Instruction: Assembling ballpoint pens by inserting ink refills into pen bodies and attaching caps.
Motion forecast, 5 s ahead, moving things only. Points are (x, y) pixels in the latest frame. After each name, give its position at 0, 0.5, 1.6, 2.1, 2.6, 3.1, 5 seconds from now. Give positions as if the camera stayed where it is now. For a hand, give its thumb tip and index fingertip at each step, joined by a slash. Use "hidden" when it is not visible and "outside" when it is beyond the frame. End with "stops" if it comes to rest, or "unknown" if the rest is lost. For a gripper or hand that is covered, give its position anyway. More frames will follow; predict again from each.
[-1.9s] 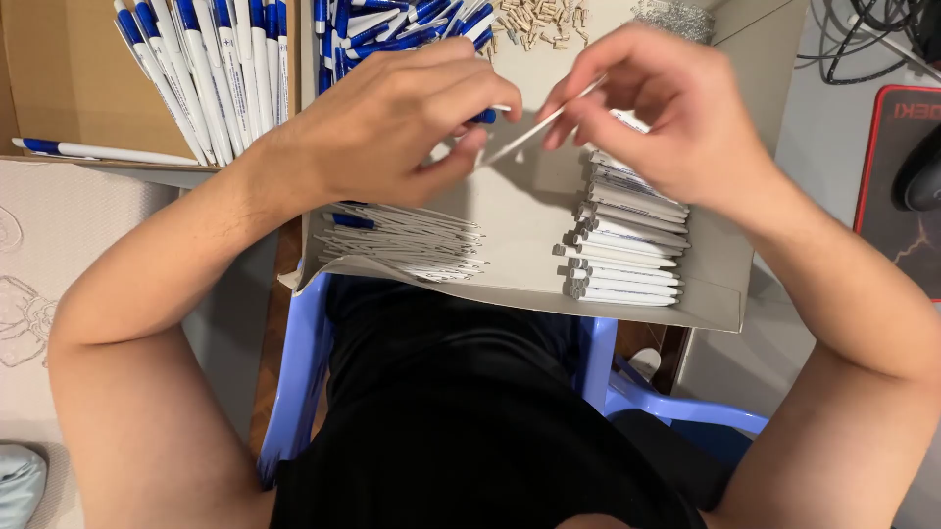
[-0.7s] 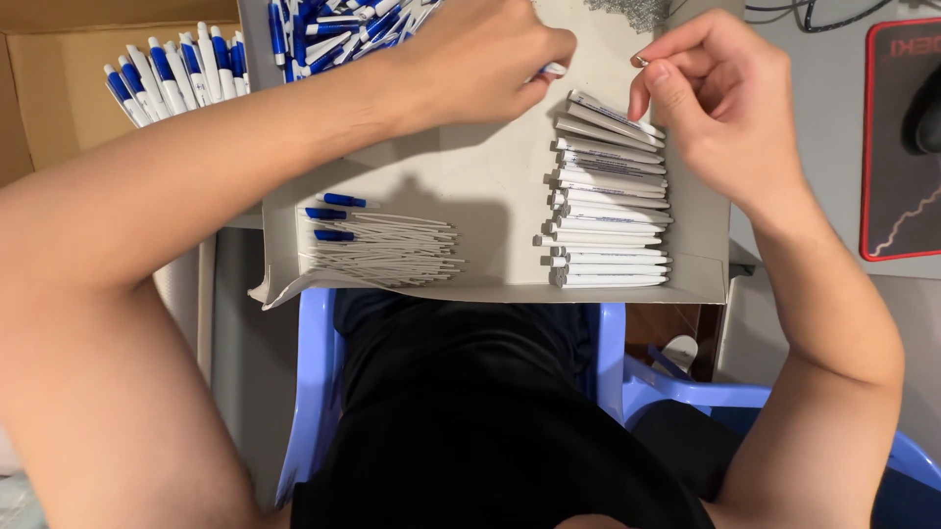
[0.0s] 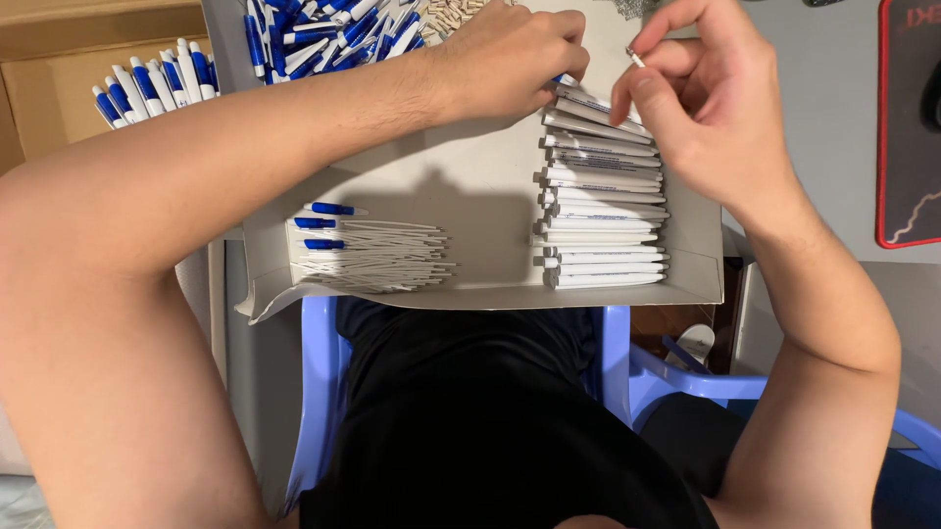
white printed pen barrel: (597, 103) (569, 31) (342, 185) (355, 191) (349, 193) (349, 194) (318, 187)
blue pen cap with white clip: (563, 79) (528, 6) (376, 53) (397, 57) (399, 60) (402, 62) (552, 1)
thin white ink refill: (638, 60) (637, 50) (514, 94) (576, 69) hidden hidden hidden
left hand: (548, 93)/(569, 80) outside/(542, 12) (467, 103)/(478, 106) (484, 115)/(491, 123) (483, 112)/(486, 120) (483, 113)/(485, 123) (429, 111)/(456, 100)
right hand: (642, 72)/(649, 51) (637, 56)/(644, 41) (512, 72)/(517, 87) (536, 75)/(499, 99) (518, 75)/(481, 108) (558, 89)/(456, 98) outside

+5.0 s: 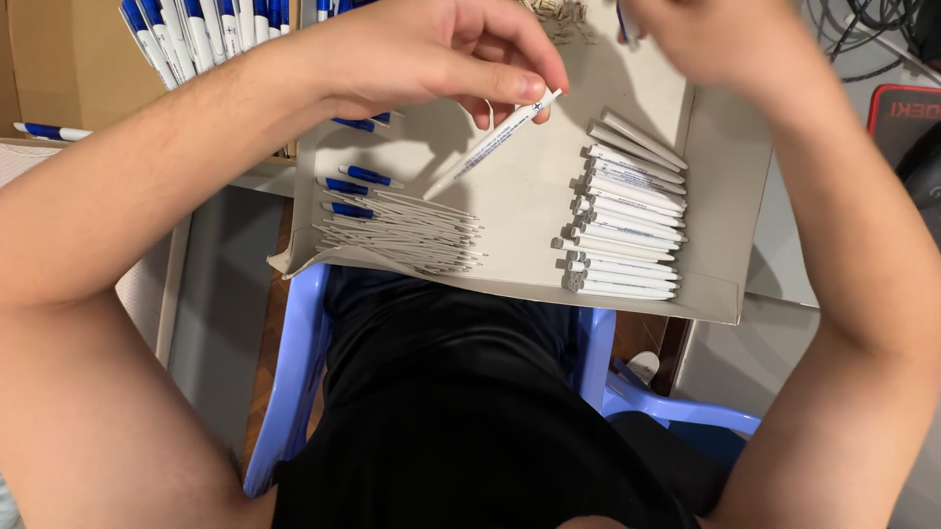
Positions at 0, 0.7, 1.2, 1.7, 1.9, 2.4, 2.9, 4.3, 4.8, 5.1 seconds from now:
white printed pen barrel: (494, 143) (500, 146) (495, 140) (493, 121) (471, 135) (489, 103) (485, 95) (513, 59) (522, 90) (535, 81)
blue pen cap with white clip: (625, 23) (635, 31) (644, 37) (648, 98) (642, 112) (652, 79) (669, 41) (611, 123) (617, 100) (625, 95)
small beige plastic click piece: hidden hidden hidden (591, 98) (578, 115) (574, 100) (567, 83) hidden hidden hidden
left hand: (538, 97)/(562, 92) (538, 91)/(558, 95) (548, 90)/(561, 92) (562, 87)/(582, 104) (582, 94)/(574, 115) (561, 108)/(563, 100) (556, 94)/(582, 91) (585, 97)/(568, 108) (584, 108)/(612, 97) (580, 106)/(615, 79)

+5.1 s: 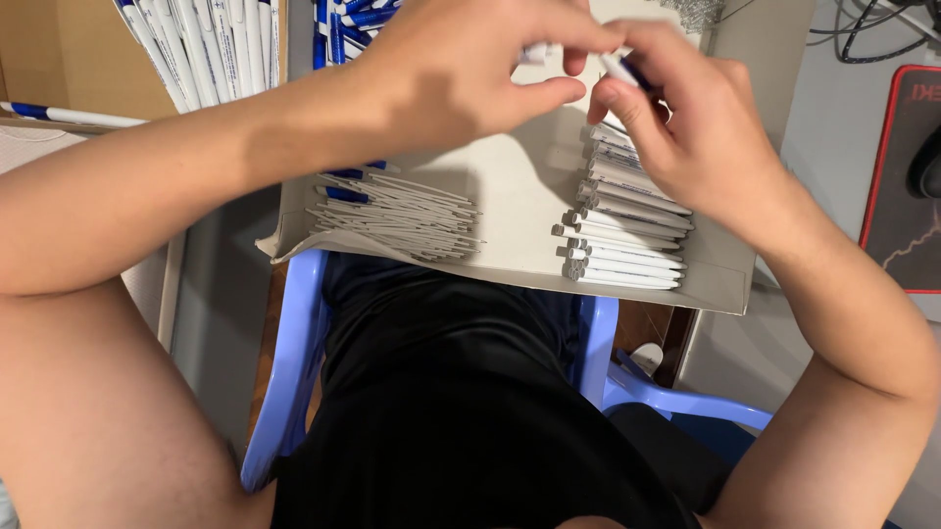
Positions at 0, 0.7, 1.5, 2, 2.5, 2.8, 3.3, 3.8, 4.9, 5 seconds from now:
white printed pen barrel: (532, 54) (497, 66) (540, 60) (502, 90) (502, 89) (503, 87) (504, 88) (508, 97) (537, 92) (545, 86)
blue pen cap with white clip: (629, 71) (663, 39) (630, 70) (609, 83) (620, 86) (625, 81) (621, 89) (621, 98) (643, 94) (647, 90)
left hand: (580, 81)/(618, 52) outside/(567, 59) (539, 53)/(555, 69) (515, 96)/(575, 76) (511, 95)/(571, 74) (511, 95)/(570, 74) (528, 103)/(564, 75) (510, 107)/(549, 79) (523, 103)/(552, 92) (525, 95)/(557, 79)
right hand: (604, 81)/(600, 40) (648, 49)/(669, 15) (620, 70)/(602, 52) (600, 90)/(586, 67) (609, 88)/(590, 68) (613, 84)/(612, 59) (606, 94)/(602, 71) (605, 111)/(611, 78) (620, 95)/(632, 67) (631, 85)/(653, 71)

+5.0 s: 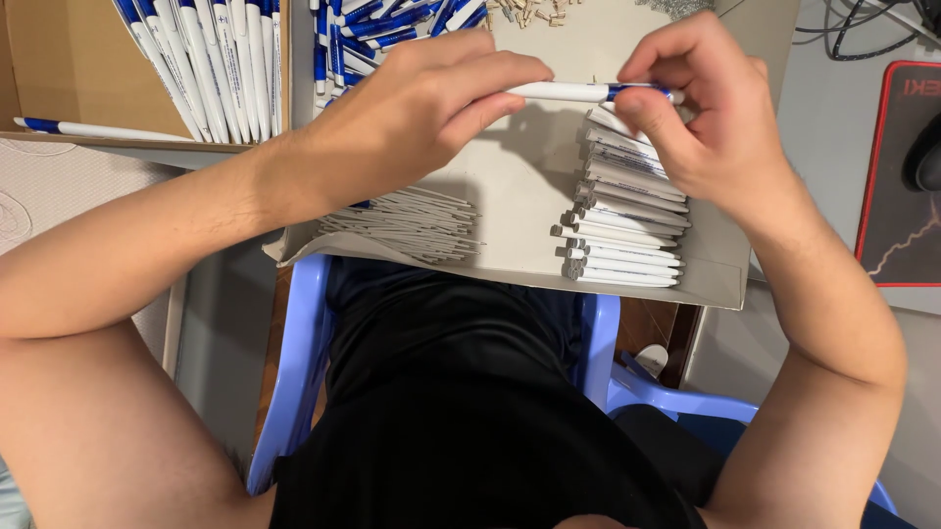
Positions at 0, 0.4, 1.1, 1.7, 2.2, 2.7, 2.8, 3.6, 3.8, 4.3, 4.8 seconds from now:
white printed pen barrel: (537, 91) (526, 104) (507, 127) (508, 132) (509, 139) (511, 140) (512, 142) (515, 140) (516, 136) (519, 135) (521, 127)
blue pen cap with white clip: (637, 93) (641, 110) (616, 126) (610, 135) (607, 143) (602, 149) (604, 147) (610, 138) (613, 137) (620, 135) (625, 122)
left hand: (517, 100)/(548, 84) (501, 114)/(519, 94) (469, 141)/(496, 99) (468, 139)/(467, 130) (473, 143)/(462, 145) (471, 144)/(465, 143) (471, 142)/(455, 152) (474, 141)/(463, 149) (475, 136)/(444, 158) (478, 137)/(471, 154) (479, 131)/(455, 156)
right hand: (621, 88)/(641, 74) (639, 120)/(621, 91) (615, 134)/(616, 109) (607, 145)/(621, 129) (618, 133)/(611, 142) (612, 150)/(608, 151) (611, 147)/(604, 146) (624, 130)/(606, 115) (625, 131)/(623, 119) (611, 139)/(603, 125) (621, 124)/(595, 104)

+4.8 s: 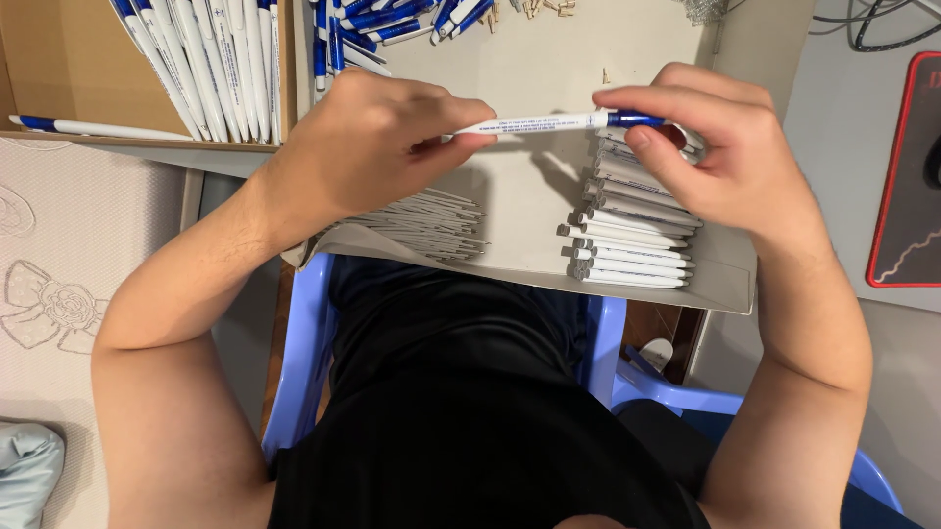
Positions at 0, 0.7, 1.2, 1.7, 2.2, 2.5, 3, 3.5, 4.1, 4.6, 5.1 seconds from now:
blue pen cap with white clip: (635, 119) (628, 130) (640, 116) (634, 126) (642, 120) (627, 129) (640, 115) (631, 115) (622, 133) (610, 141) (611, 136)
left hand: (482, 130)/(457, 155) (481, 136)/(472, 154) (480, 132)/(458, 145) (483, 145)/(503, 119) (484, 136)/(497, 120) (484, 144)/(501, 136) (483, 139)/(500, 125) (482, 133)/(503, 115) (480, 142)/(496, 115) (480, 141)/(498, 120) (485, 133)/(504, 122)
right hand: (631, 121)/(604, 100) (637, 121)/(634, 130) (633, 129)/(630, 103) (656, 98)/(664, 170) (635, 136)/(628, 108) (645, 116)/(630, 141) (636, 120)/(631, 104) (618, 153)/(622, 68) (638, 130)/(600, 127) (631, 141)/(616, 147) (621, 147)/(613, 134)

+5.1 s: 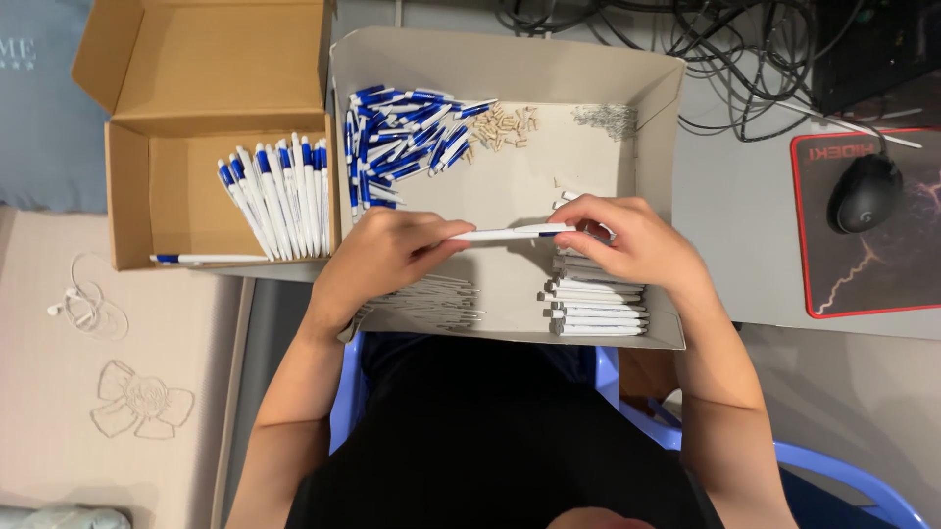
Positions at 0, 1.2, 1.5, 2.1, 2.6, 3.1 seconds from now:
white printed pen barrel: (493, 234) (487, 228) (487, 235) (493, 238) (416, 221) (221, 142)
blue pen cap with white clip: (553, 231) (553, 221) (553, 237) (552, 237) (506, 219) (243, 224)
left hand: (463, 242)/(475, 232) (460, 238)/(465, 232) (461, 243)/(469, 228) (464, 248)/(470, 233) (419, 226)/(414, 213) (230, 141)/(222, 144)
right hand: (560, 237)/(554, 229) (553, 244)/(545, 221) (558, 244)/(559, 251) (558, 243)/(557, 249) (585, 217)/(564, 227) (638, 164)/(618, 196)

